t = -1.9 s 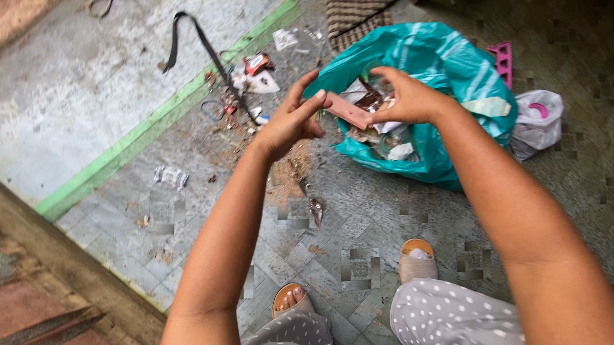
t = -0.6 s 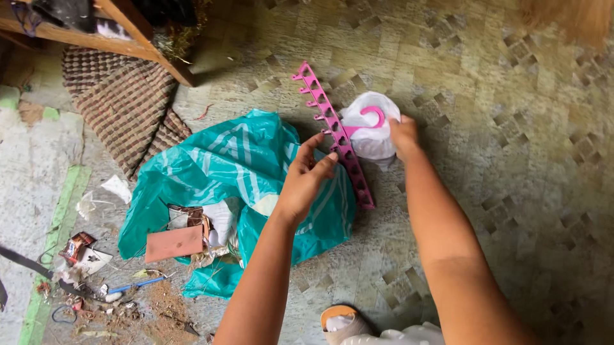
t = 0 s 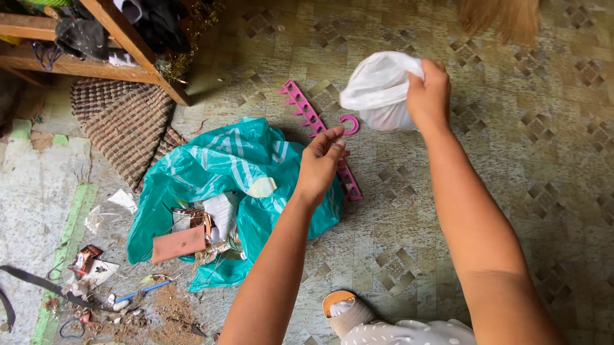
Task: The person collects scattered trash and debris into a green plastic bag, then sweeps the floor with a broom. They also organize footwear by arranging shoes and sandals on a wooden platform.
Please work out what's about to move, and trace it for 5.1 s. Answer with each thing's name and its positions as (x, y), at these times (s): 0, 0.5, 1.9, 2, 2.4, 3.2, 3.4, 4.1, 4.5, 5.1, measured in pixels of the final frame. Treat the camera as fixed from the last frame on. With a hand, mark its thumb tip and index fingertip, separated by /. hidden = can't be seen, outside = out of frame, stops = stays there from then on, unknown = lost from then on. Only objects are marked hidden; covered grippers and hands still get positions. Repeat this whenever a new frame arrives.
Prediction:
small white plastic bag: (384, 91) (368, 156) (378, 163) (381, 164) (380, 170) (339, 140) stops
black strap: (34, 279) (34, 279) (34, 279) (34, 279) (34, 279) (34, 279) (34, 279) (84, 287) (75, 305) (171, 167)
left hand: (341, 143)/(343, 130) (357, 150)/(356, 151) (362, 183)/(376, 163) (368, 173)/(376, 162) (369, 210)/(363, 186) (141, 257)/(139, 247) (123, 286)/(122, 276) (163, 285)/(160, 285) (137, 273)/(145, 267) (157, 259)/(157, 252)
right hand: (412, 72)/(416, 66) (376, 142)/(366, 141) (381, 152)/(379, 157) (382, 149)/(378, 155) (391, 149)/(391, 144) (198, 231)/(200, 219) (178, 266)/(181, 257) (173, 297)/(158, 276) (133, 277)/(122, 263) (186, 153)/(188, 161)

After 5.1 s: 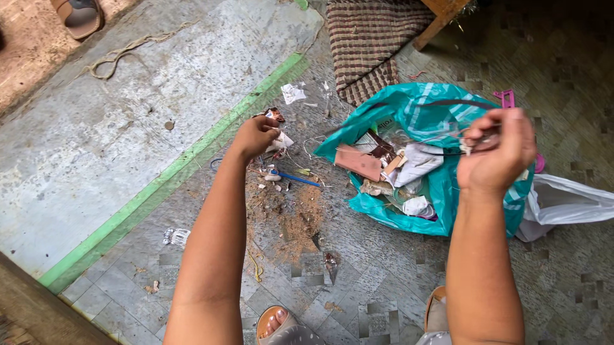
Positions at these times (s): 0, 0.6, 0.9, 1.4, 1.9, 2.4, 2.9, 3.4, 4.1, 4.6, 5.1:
black strap: (451, 102) (416, 118) (423, 122) (413, 113) stops
bunch of colored rubber bands: (218, 165) (218, 165) (218, 165) (218, 165) (218, 165) (218, 165) (218, 165) (229, 159) (244, 151) (283, 156) (285, 153)
left hand: (277, 134)/(276, 128) (431, 151)/(419, 148) (378, 120)/(369, 129) (367, 134)/(355, 134) (252, 115)/(242, 125) (226, 137)/(218, 147) (216, 139)/(207, 123) (230, 175)/(228, 166) (254, 141)/(258, 136) (294, 158)/(288, 162) (291, 150)/(289, 155)
right hand: (508, 113)/(487, 116) (475, 141)/(458, 150) (423, 164)/(427, 161) (367, 150)/(374, 121) (310, 185)/(307, 178) (282, 181)/(281, 172) (281, 178)/(276, 164) (290, 176)/(288, 166) (302, 172)/(304, 168) (297, 156)/(296, 152) (297, 158)/(296, 154)

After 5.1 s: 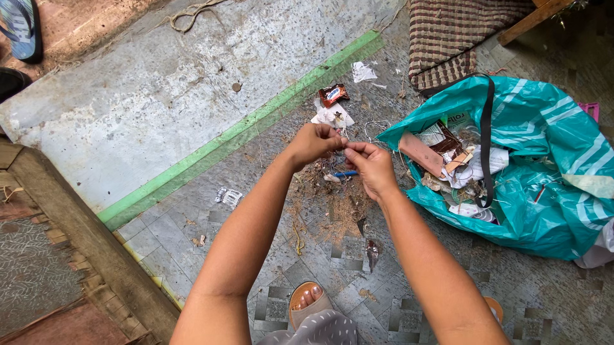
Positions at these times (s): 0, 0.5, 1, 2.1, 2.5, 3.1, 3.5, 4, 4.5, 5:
bunch of colored rubber bands: (342, 144) (356, 136) hidden (323, 129) (331, 145) (332, 141) (309, 101) (301, 112) (304, 113) (307, 114)
left hand: (345, 142)/(340, 146) (357, 130)/(353, 130) (329, 119)/(317, 98) (333, 109)/(330, 106) (335, 113)/(327, 118) (314, 90)/(346, 117) (318, 105)/(308, 97) (331, 143)/(331, 119) (328, 141)/(322, 137) (321, 122)/(316, 102)
right hand: (347, 150)/(345, 145) (357, 138)/(354, 132) (332, 170)/(339, 168) (335, 189)/(339, 179) (344, 153)/(345, 153) (361, 135)/(350, 134) (328, 170)/(331, 164) (334, 156)/(334, 152) (346, 151)/(345, 150) (339, 167)/(337, 165)

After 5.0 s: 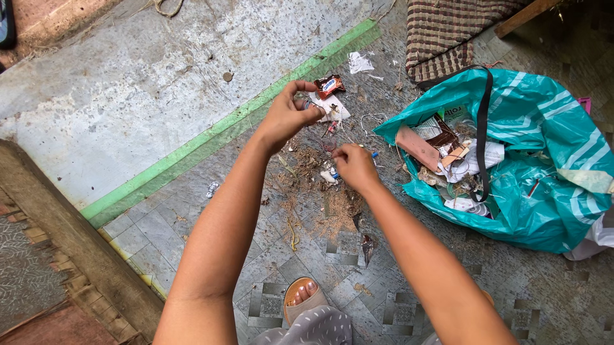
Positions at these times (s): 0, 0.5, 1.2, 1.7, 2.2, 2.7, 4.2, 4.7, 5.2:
bunch of colored rubber bands: (305, 103) (310, 117) (281, 112) (294, 108) (309, 103) (331, 98) hidden hidden hidden
left hand: (320, 113)/(315, 91) (322, 100)/(321, 88) (310, 130)/(308, 131) (334, 105)/(330, 106) (321, 107)/(316, 97) (344, 111)/(342, 78) (345, 116)/(341, 118) (348, 122)/(343, 126) (346, 118)/(342, 121)
right hand: (336, 159)/(335, 157) (329, 136)/(326, 139) (341, 145)/(342, 134) (339, 143)/(333, 147) (335, 157)/(343, 152) (352, 144)/(353, 143) (343, 156)/(341, 159) (341, 140)/(339, 138) (344, 144)/(335, 142)

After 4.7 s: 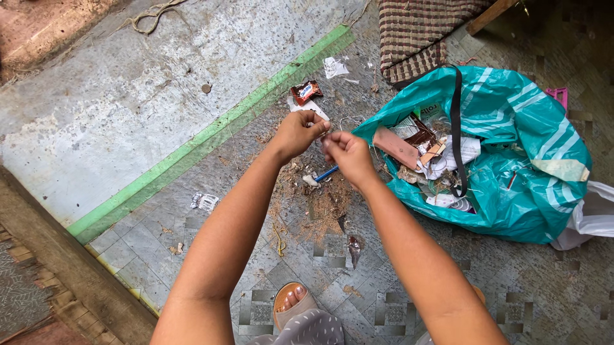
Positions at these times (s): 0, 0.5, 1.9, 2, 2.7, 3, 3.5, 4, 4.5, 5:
bunch of colored rubber bands: hidden hidden hidden (387, 125) (572, 215) outside (534, 259) hidden hidden hidden
left hand: (328, 125)/(323, 130) (325, 122)/(322, 125) (377, 96)/(378, 102) (399, 92)/(408, 100) outside outside (560, 266)/(547, 250) (537, 262)/(527, 249) (540, 262)/(529, 249) (464, 187)/(465, 175)
right hand: (324, 144)/(322, 142) (326, 147)/(319, 146) (387, 131)/(384, 128) (402, 132)/(397, 129) (553, 218)/(599, 182) (613, 245)/outside (544, 265)/(546, 255) (568, 267)/(574, 256) (566, 259)/(562, 253) (555, 232)/(553, 225)

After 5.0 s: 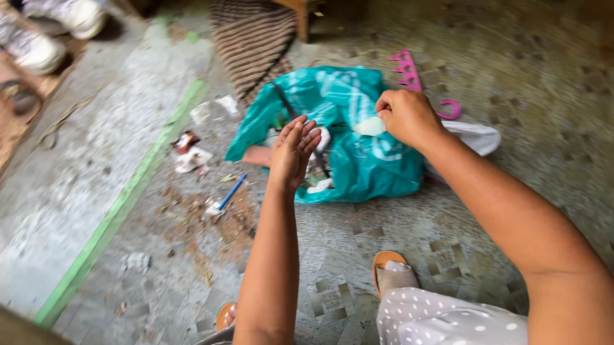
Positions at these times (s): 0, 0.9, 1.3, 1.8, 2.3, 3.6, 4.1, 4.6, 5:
blue pen: (232, 192) (232, 192) (232, 192) (232, 192) (232, 192) (232, 192) (232, 192) (232, 192) (237, 154)
red wrapper and white paper scraps: (190, 151) (190, 151) (177, 133) (193, 153) (211, 128) (352, 106) stops
left hand: (297, 125)/(304, 118) (180, 181)/(192, 172) (187, 180)/(202, 175) (191, 175)/(208, 168) (200, 130)/(211, 125) (217, 159)/(216, 159) (128, 206)/(134, 203) (179, 175)/(180, 175) (189, 168)/(193, 167)
right hand: (381, 113)/(379, 109) (242, 130)/(234, 119) (201, 155)/(203, 120) (215, 161)/(197, 147) (215, 131)/(205, 120) (254, 117)/(249, 103) (194, 190)/(188, 175) (254, 157)/(246, 152) (255, 214)/(237, 188)

